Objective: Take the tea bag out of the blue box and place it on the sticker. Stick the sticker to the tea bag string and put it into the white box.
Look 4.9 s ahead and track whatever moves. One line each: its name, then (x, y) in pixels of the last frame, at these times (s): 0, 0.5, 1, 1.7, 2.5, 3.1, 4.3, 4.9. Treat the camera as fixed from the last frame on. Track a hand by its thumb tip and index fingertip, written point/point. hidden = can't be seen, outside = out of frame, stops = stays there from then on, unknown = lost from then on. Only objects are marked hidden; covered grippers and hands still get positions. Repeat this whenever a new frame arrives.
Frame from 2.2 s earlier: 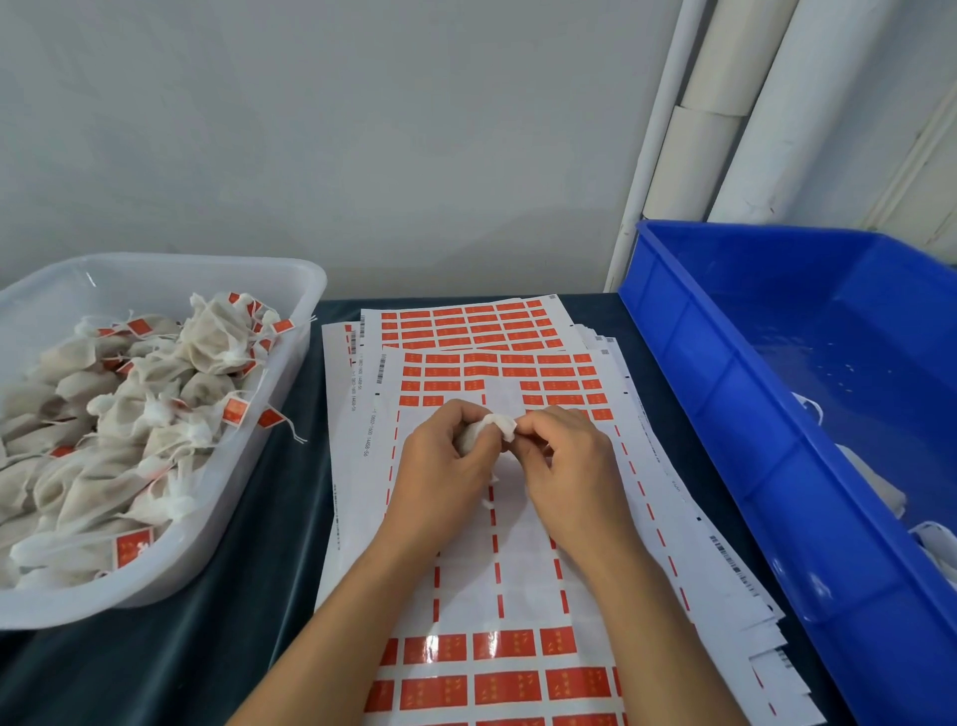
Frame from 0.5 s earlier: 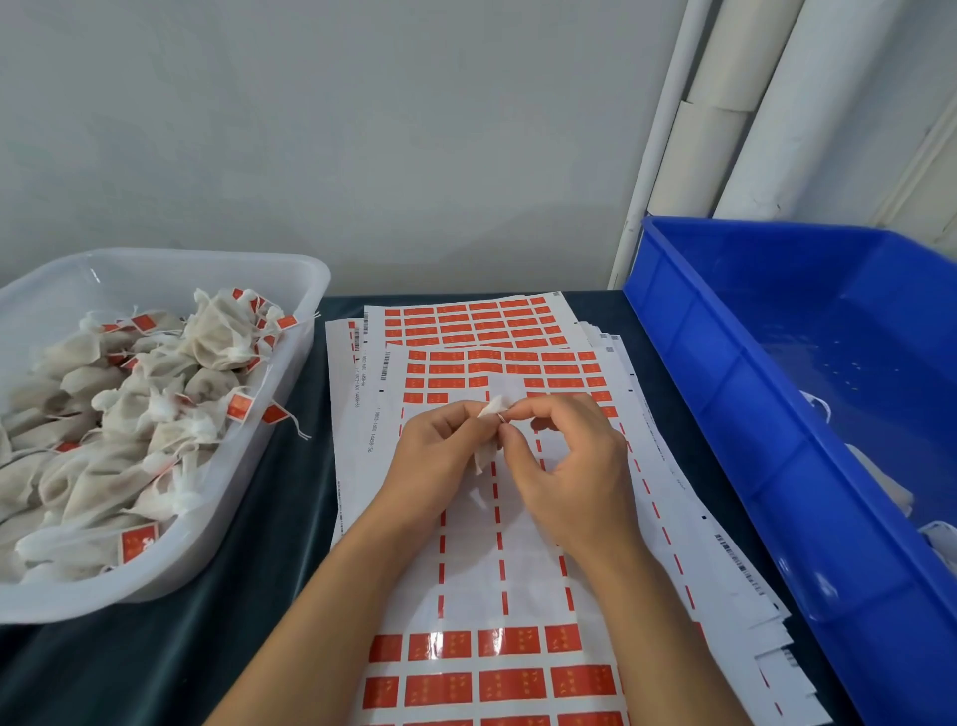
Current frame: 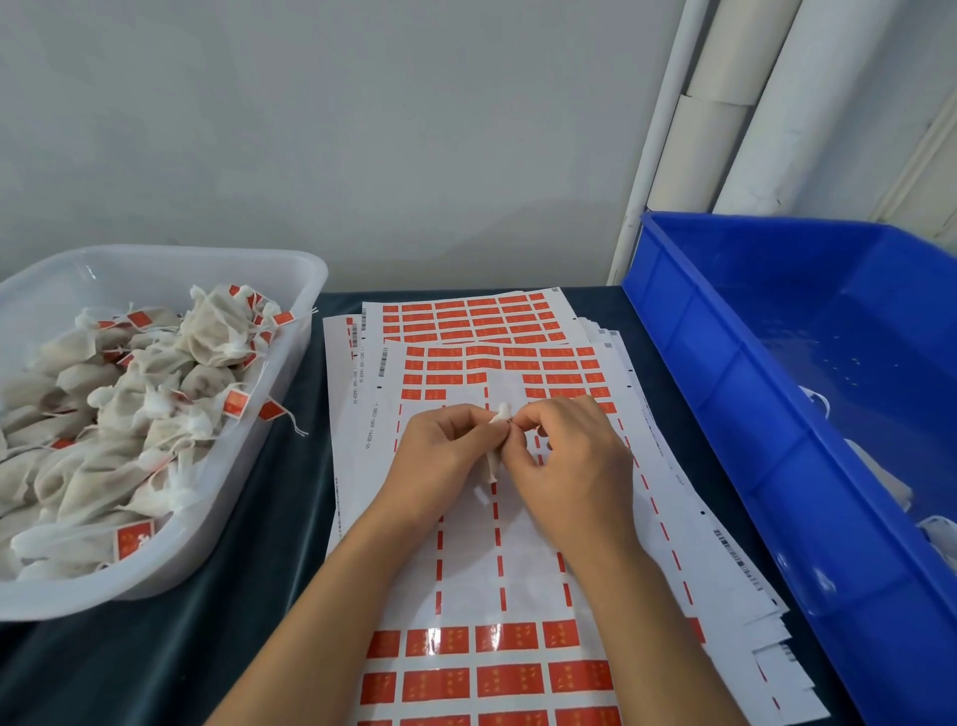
white cloth tea bag: (495, 434) (491, 461) (489, 444) (479, 443) (479, 446) (495, 454) (502, 469) (490, 473)
left hand: (502, 412)/(521, 436) (504, 411)/(511, 439) (495, 415)/(524, 413) (476, 411)/(510, 405) (485, 414)/(505, 418) (492, 431)/(520, 427) (518, 434)/(530, 444) (501, 415)/(514, 432)
right hand: (504, 431)/(520, 423) (502, 423)/(518, 428) (539, 407)/(537, 416) (543, 401)/(533, 398) (515, 403)/(511, 410) (540, 404)/(541, 421) (549, 394)/(543, 413) (588, 380)/(563, 393)

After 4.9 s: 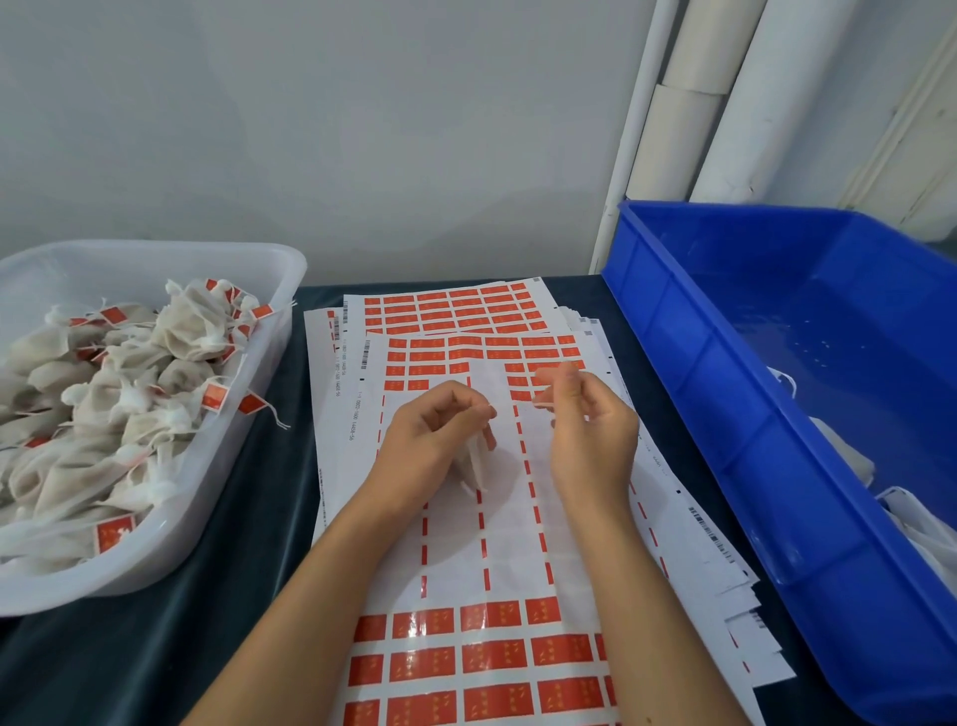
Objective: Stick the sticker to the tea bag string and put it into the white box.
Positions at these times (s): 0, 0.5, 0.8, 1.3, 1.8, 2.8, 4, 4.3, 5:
white cloth tea bag: (473, 460) (477, 454) (479, 456) (480, 459) (480, 461) (480, 461) (442, 469) stops
red sticker label: hidden hidden hidden hidden hidden hidden (533, 347) (508, 342) (490, 344)
left hand: (482, 402)/(495, 418) (474, 401)/(488, 420) (476, 405)/(491, 422) (477, 408)/(492, 423) (480, 402)/(495, 421) (480, 401)/(495, 419) (455, 379)/(465, 391) (463, 386)/(472, 400) (463, 387)/(475, 403)
right hand: (566, 366)/(542, 379) (494, 399)/(543, 388) (499, 385)/(541, 380) (503, 385)/(525, 390) (511, 382)/(524, 395) (515, 378)/(527, 386) (550, 346)/(530, 341) (519, 347)/(502, 340) (480, 373)/(486, 338)

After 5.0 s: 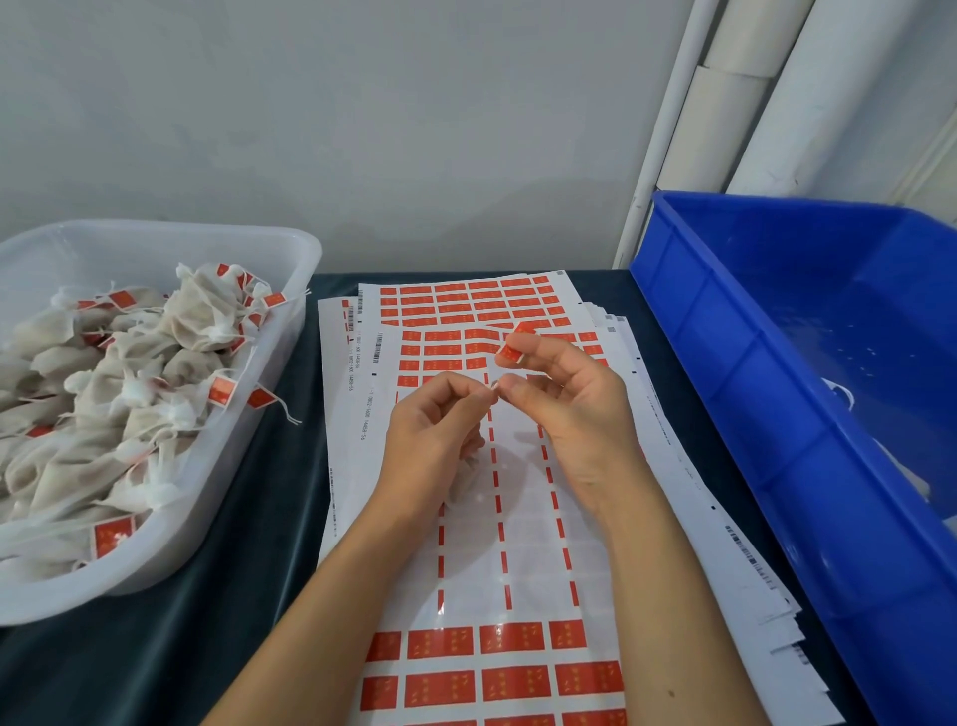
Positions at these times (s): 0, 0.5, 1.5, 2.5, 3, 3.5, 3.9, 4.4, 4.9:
red sticker label: (516, 343) (522, 340) (535, 358) (503, 393) (497, 393) (494, 396) (480, 383) stops
left hand: (485, 388)/(497, 406) (487, 389)/(497, 407) (488, 393)/(498, 406) (480, 386)/(500, 404) (477, 385)/(497, 405) (482, 387)/(499, 398) (467, 378)/(487, 401) stops
right hand: (503, 373)/(511, 337) (504, 370)/(516, 335) (538, 353)/(534, 340) (502, 377)/(501, 372) (493, 379)/(501, 371) (490, 382)/(494, 367) (512, 389)/(490, 357) (496, 373)/(491, 374) (497, 373)/(494, 374)

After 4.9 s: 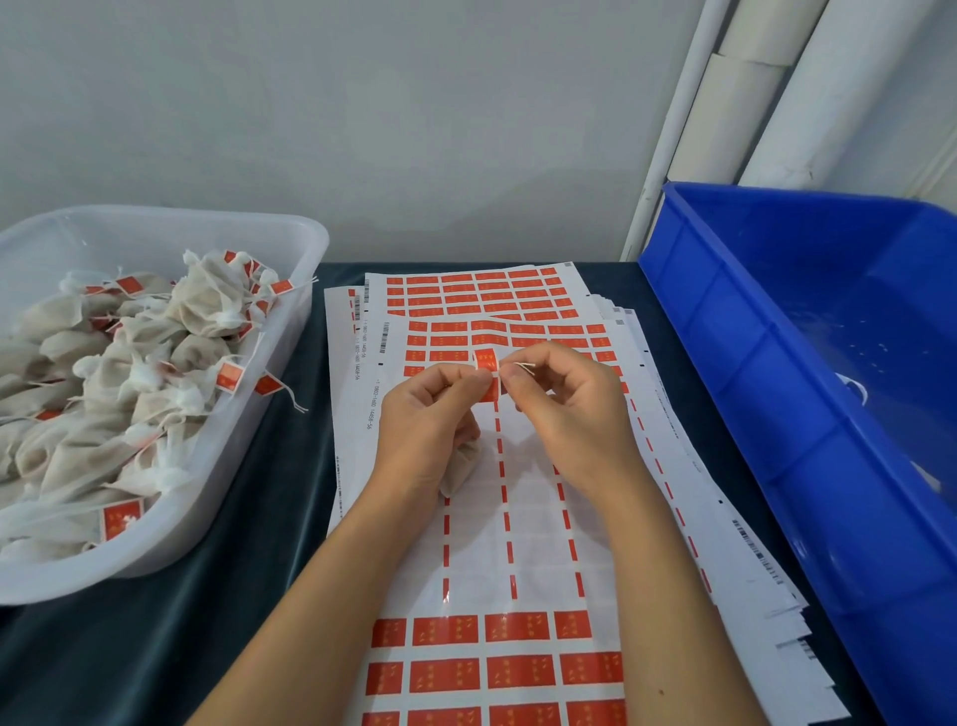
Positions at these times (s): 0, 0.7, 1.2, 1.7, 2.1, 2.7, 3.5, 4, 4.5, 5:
white cloth tea bag: (461, 466) (462, 472) (465, 470) (469, 466) (457, 404) (448, 410) (451, 457) (452, 455) (452, 456) (445, 463)
red sticker label: (487, 374) (496, 375) (493, 375) (497, 376) (506, 379) (493, 371) (506, 390) stops
left hand: (482, 371)/(494, 383) (490, 373)/(505, 384) (488, 371)/(504, 384) (493, 375)/(502, 383) (495, 385)/(488, 377) (499, 376)/(493, 357) (494, 385)/(501, 390) (495, 387)/(500, 391) (495, 388)/(500, 392) (481, 383)/(492, 393)
right hand: (505, 363)/(502, 364) (514, 356)/(511, 366) (514, 356)/(509, 361) (511, 364)/(506, 369) (515, 365)/(510, 369) (517, 357)/(511, 358) (514, 355)/(510, 365) (516, 355)/(510, 361) (516, 355)/(509, 360) (494, 386)/(493, 362)

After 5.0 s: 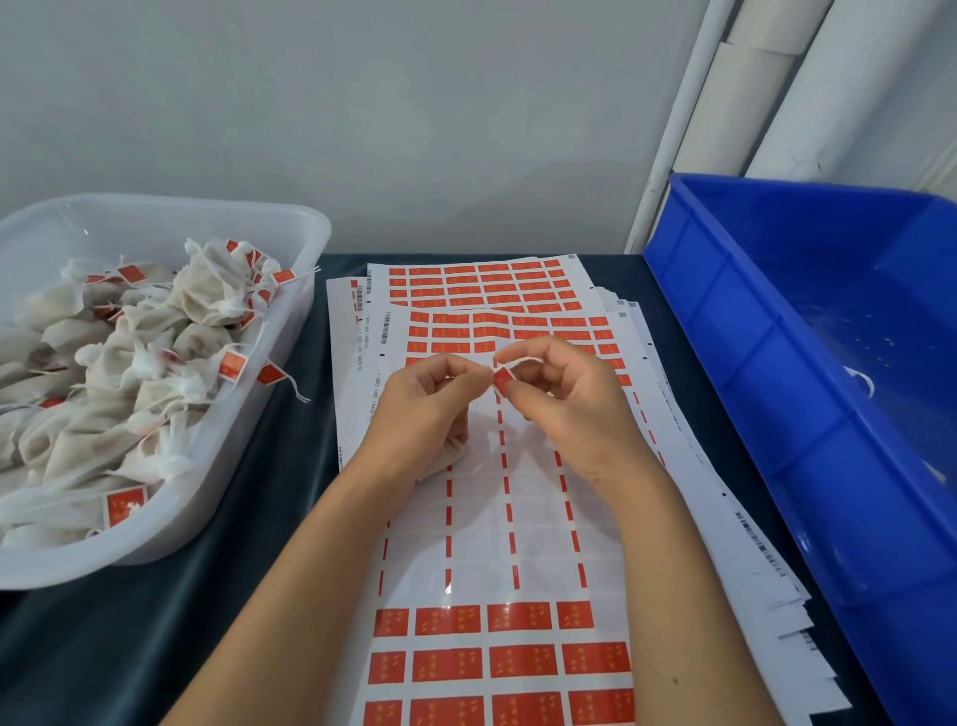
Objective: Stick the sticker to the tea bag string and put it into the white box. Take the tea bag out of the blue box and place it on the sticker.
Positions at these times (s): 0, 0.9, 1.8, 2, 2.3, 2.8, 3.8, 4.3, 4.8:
white cloth tea bag: (447, 454) (454, 453) (458, 453) (459, 452) (464, 444) (473, 430) hidden hidden (180, 306)
red sticker label: (504, 380) (507, 389) (510, 398) (510, 402) (505, 406) (523, 364) hidden hidden (176, 326)
left hand: (484, 374)/(495, 384) (490, 377)/(503, 390) (493, 381)/(504, 394) (494, 383)/(506, 398) (489, 386)/(503, 402) (483, 391)/(465, 396) (185, 272)/(175, 303) (121, 295)/(107, 260) (469, 341)/(470, 309)
right hand: (498, 377)/(497, 353) (510, 364)/(502, 371) (505, 372)/(496, 386) (504, 374)/(496, 389) (501, 378)/(493, 394) (529, 338)/(523, 343) (257, 525)/(244, 388) (248, 548)/(199, 436) (428, 393)/(449, 360)

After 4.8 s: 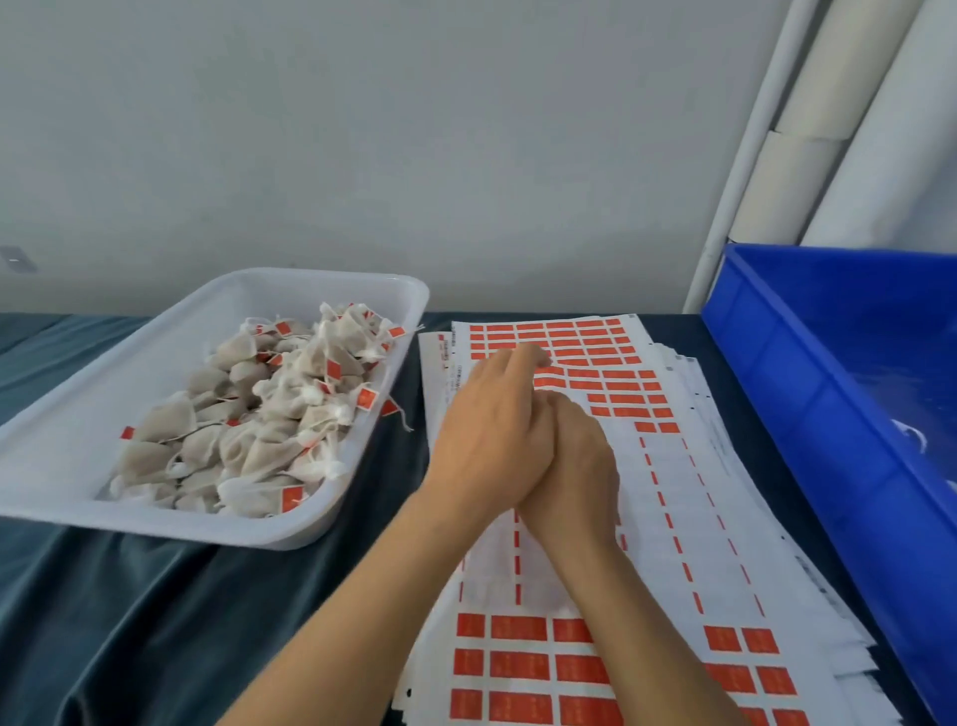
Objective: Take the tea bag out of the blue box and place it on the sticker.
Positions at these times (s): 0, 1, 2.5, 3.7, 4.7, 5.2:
white cloth tea bag: hidden (939, 456) (572, 447) (591, 455) (579, 438) (575, 439)
left hand: (549, 387)/(550, 361) (571, 443)/(581, 424) (578, 421)/(584, 432) (611, 456)/(597, 478) (591, 443)/(584, 453) (577, 452)/(570, 439)
right hand: (511, 428)/(529, 403) (923, 378)/(922, 383) (588, 408)/(582, 399) (678, 403)/(675, 406) (608, 407)/(602, 402) (610, 405)/(597, 397)

